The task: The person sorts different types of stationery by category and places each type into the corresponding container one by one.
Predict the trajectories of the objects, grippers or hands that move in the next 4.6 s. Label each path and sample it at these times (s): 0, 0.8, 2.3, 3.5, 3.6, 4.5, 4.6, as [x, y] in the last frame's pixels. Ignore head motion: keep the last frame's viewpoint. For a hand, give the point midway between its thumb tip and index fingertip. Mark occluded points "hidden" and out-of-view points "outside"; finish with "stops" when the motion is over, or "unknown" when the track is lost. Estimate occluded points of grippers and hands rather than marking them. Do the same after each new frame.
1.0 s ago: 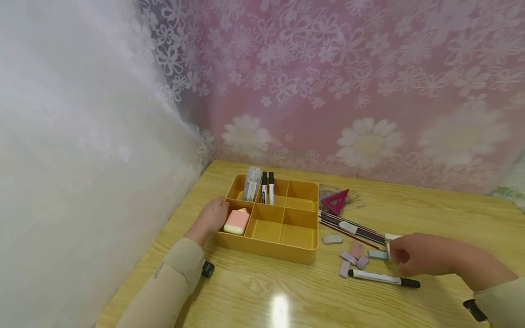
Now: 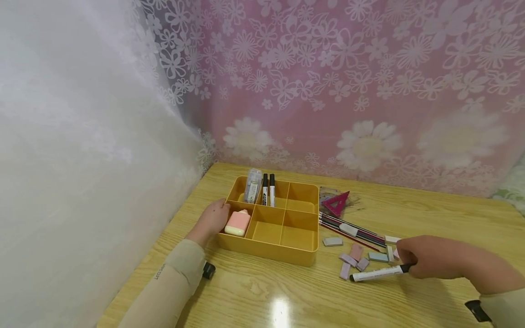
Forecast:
white marker with black cap: [382, 272] [371, 249] [287, 185] [276, 190] stops
right hand: [413, 266] [385, 236] [293, 166] [300, 179] [305, 181] [359, 202] [363, 207]

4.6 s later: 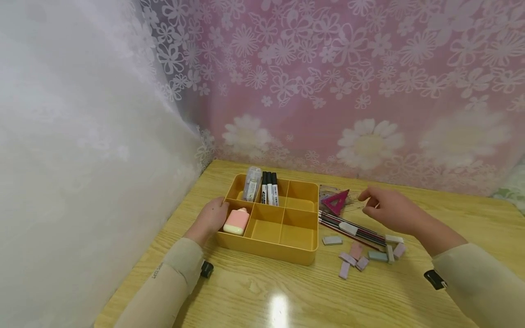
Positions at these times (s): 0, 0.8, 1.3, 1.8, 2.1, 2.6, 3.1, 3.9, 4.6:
gray rounded eraser: [349, 228] [349, 228] [348, 227] [343, 218] [332, 210] [306, 215] [271, 228] [264, 229] [264, 229]
right hand: [363, 206] [362, 227] [352, 232] [349, 220] [339, 213] [314, 217] [279, 229] [300, 223] [336, 232]

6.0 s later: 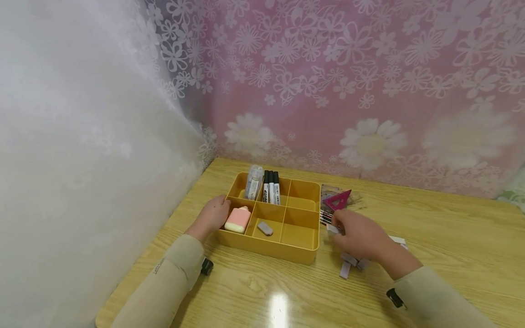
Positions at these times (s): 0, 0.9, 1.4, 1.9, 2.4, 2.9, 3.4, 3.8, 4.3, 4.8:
gray rectangular eraser: [333, 230] [291, 223] [273, 224] [268, 237] stops
salmon pink eraser: [358, 251] [358, 251] [358, 251] [358, 251] [358, 251] [358, 251] [358, 251] [356, 249] [352, 247] [339, 234]
right hand: [342, 232] [304, 228] [284, 227] [284, 227] [314, 229] [343, 237] [357, 249] [359, 252] [354, 249] [340, 233]

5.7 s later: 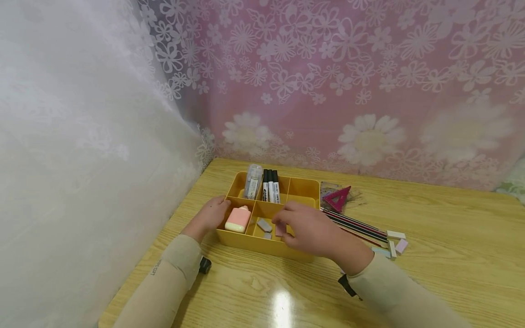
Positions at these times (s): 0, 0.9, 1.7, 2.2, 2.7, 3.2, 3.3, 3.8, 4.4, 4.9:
salmon pink eraser: [281, 230] [255, 233] stops
lavender eraser: [346, 266] [346, 266] [346, 266] [345, 266] [344, 268] [343, 265] [343, 259] [314, 226] [275, 238] [275, 238]
right hand: [282, 230] [302, 230] [341, 245] [345, 265] [345, 270] [346, 266] [345, 260] [314, 227] [279, 226] [298, 216]

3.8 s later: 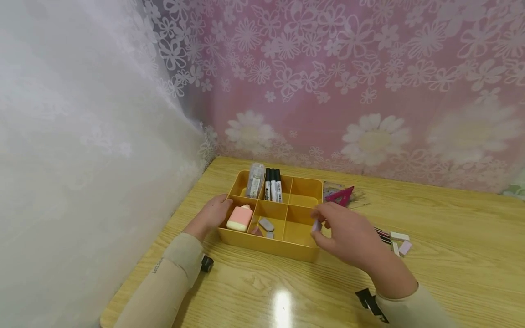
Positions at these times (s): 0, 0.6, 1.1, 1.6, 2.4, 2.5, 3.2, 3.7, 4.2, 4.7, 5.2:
lavender eraser: [317, 226] [277, 238] stops
cream white eraser: [400, 236] [400, 236] [400, 236] [398, 235] [395, 234] [394, 234] [390, 220] [350, 216] [307, 223] [274, 227] [269, 222]
right hand: [317, 227] [282, 225] [300, 216] [363, 214] [399, 234] [399, 234] [394, 222] [354, 216] [312, 226] [282, 230] [292, 227]

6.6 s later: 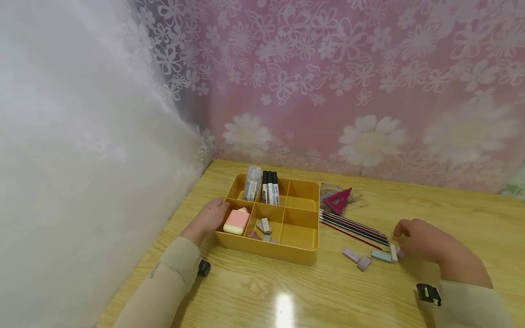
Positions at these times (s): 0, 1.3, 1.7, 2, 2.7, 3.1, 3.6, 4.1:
pale pink-lilac eraser: [401, 250] [394, 236] [372, 230] [342, 232] [288, 233] [274, 234] [268, 240] [268, 240]
right hand: [400, 241] [398, 236] [373, 230] [343, 234] [293, 234] [279, 233] [280, 233] [296, 232]

